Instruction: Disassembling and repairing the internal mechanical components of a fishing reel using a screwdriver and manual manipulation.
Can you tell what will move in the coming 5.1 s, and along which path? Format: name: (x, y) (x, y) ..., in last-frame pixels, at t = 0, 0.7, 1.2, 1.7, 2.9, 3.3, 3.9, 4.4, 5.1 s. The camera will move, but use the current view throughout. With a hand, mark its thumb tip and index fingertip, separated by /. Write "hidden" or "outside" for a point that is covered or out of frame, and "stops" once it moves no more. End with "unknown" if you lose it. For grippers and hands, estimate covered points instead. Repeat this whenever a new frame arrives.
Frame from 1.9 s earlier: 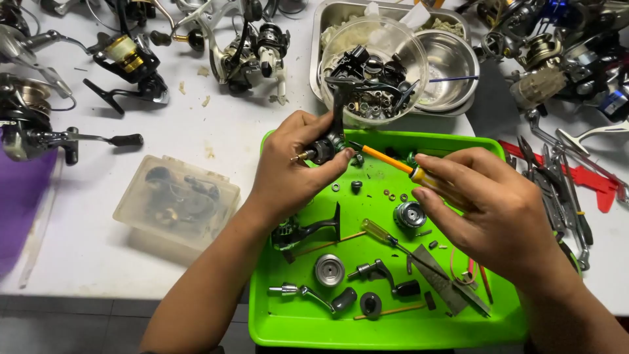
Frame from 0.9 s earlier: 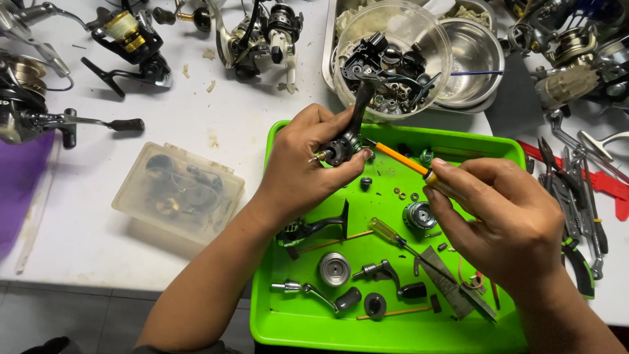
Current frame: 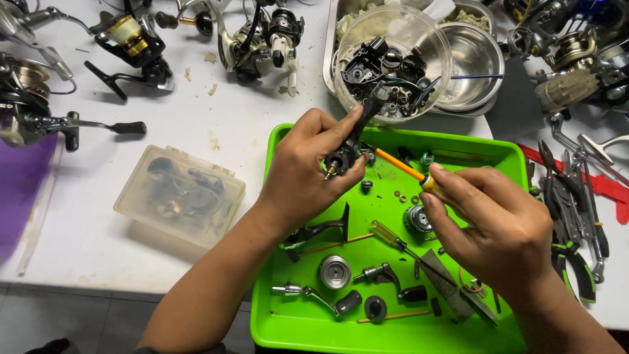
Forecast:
right hand: (427, 190)/(431, 168) (420, 190)/(427, 174) (416, 192)/(427, 179) (405, 207)/(427, 168) (405, 208)/(421, 170) (416, 197)/(429, 182) (414, 197)/(433, 183) (420, 193)/(420, 187) (418, 195)/(420, 178)

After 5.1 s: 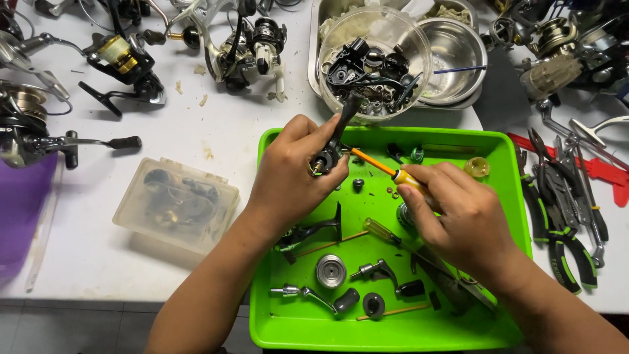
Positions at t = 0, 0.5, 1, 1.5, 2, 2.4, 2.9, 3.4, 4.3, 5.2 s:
black fishing reel body: (328, 154) (329, 154) (331, 159) (332, 153) (320, 132) (320, 129) (321, 133) (323, 135) (326, 142) (314, 133)
orange-shaft screwdriver with yellow handle: (399, 176) (399, 176) (399, 184) (397, 180) (412, 175) (407, 177) (402, 177) (399, 178) (398, 180) (394, 163)
left hand: (345, 157)/(341, 112) (343, 156)/(339, 112) (346, 161)/(341, 114) (346, 156)/(344, 112) (341, 137)/(333, 103) (336, 136)/(329, 98) (340, 138)/(333, 112) (342, 141)/(333, 115) (347, 146)/(338, 113) (333, 134)/(322, 104)
right hand: (403, 188)/(404, 172) (398, 190)/(412, 173) (397, 199)/(400, 182) (395, 195)/(390, 167) (410, 191)/(407, 163) (405, 192)/(407, 172) (405, 189)/(406, 175) (403, 189)/(403, 176) (399, 188)/(399, 167) (394, 182)/(406, 154)

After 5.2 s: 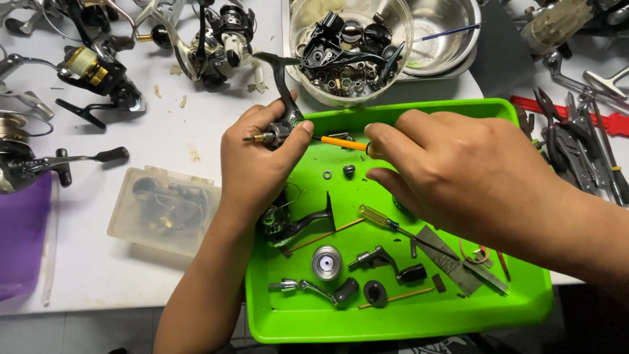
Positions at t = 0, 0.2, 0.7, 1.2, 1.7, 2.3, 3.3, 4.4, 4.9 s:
black fishing reel body: (288, 125) (288, 124) (286, 127) (287, 128) (289, 129) (288, 128) (287, 129) (294, 133) (298, 139)
orange-shaft screwdriver with yellow handle: (371, 148) (372, 146) (372, 146) (370, 148) (372, 151) (370, 153) (368, 150) (371, 156) (379, 165)
left hand: (307, 124)/(294, 92) (308, 124)/(296, 103) (307, 128)/(295, 117) (308, 128)/(294, 118) (309, 128)/(296, 114) (307, 128)/(294, 119) (307, 126)/(294, 117) (316, 132)/(300, 111) (320, 136)/(305, 100)
right hand: (375, 169)/(384, 137) (373, 150)/(415, 161) (385, 146)/(392, 143) (377, 167)/(376, 130) (370, 165)/(380, 136) (372, 168)/(382, 141) (383, 155)/(384, 147) (379, 160)/(385, 153) (381, 174)/(379, 161)

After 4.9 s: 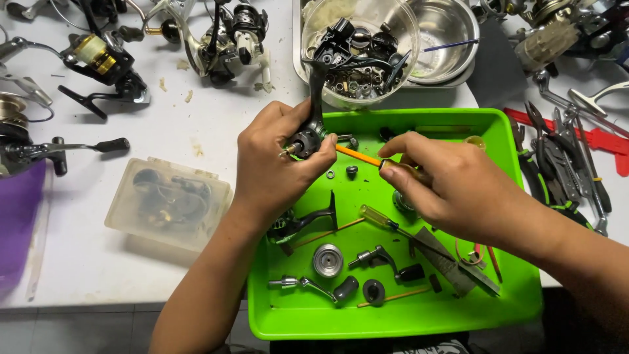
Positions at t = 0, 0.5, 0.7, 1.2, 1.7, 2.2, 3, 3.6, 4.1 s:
black fishing reel body: (310, 137) (315, 139) (308, 137) (308, 136) (309, 134) (308, 135) (312, 136) (296, 111) (300, 100)
orange-shaft screwdriver with yellow handle: (385, 165) (388, 167) (378, 155) (384, 156) (386, 164) (384, 158) (385, 165) (391, 181) (368, 188)
left hand: (331, 135)/(319, 99) (335, 139)/(324, 92) (331, 134)/(317, 92) (330, 132)/(313, 87) (332, 132)/(314, 93) (331, 132)/(315, 95) (332, 135)/(318, 89) (319, 119)/(301, 97) (315, 117)/(312, 91)
right hand: (387, 174)/(385, 162) (388, 179)/(384, 161) (392, 167)/(379, 152) (386, 160)/(393, 155) (387, 192)/(388, 159) (392, 173)/(384, 147) (380, 179)/(368, 157) (404, 186)/(388, 174) (381, 182)/(387, 180)

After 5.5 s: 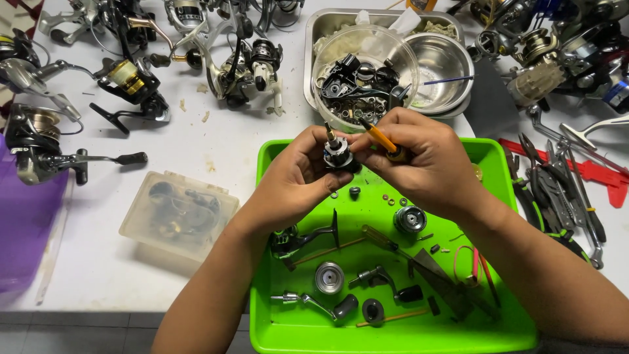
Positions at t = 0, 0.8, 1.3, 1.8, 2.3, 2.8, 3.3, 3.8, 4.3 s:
black fishing reel body: (339, 153) (341, 155) (343, 157) (341, 155) (328, 135) (330, 137) stops
orange-shaft screwdriver with yellow handle: (391, 148) (393, 151) (394, 151) (395, 146) (412, 150) (405, 163) (404, 162) (400, 164) (399, 164)
left hand: (351, 177)/(349, 148) (347, 175)/(348, 145) (348, 176)/(352, 146) (352, 177)/(347, 147) (339, 155)/(337, 120) (342, 159)/(340, 127) stops
right hand: (359, 155)/(353, 145) (361, 155)/(360, 152) (362, 159)/(360, 153) (359, 157)/(357, 150) (417, 177)/(411, 140) (410, 173)/(408, 163) (411, 172)/(406, 164) (412, 169)/(401, 168) (406, 170)/(401, 162)

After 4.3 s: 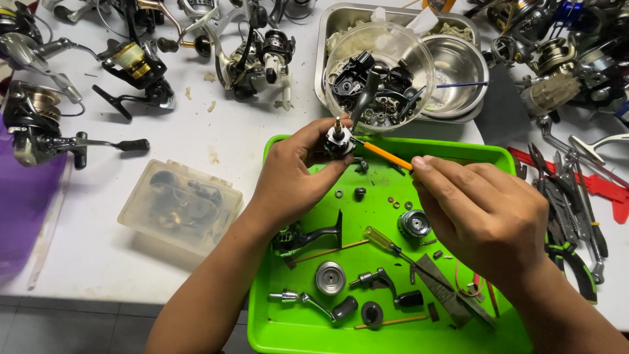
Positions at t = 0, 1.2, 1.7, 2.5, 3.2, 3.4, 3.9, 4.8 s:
right hand: (419, 174)/(414, 167) (411, 187)/(427, 168) (402, 195)/(418, 153) (419, 179)/(422, 164) (401, 193)/(420, 146) (415, 179)/(419, 164) (409, 183)/(422, 170) (405, 188)/(421, 166)

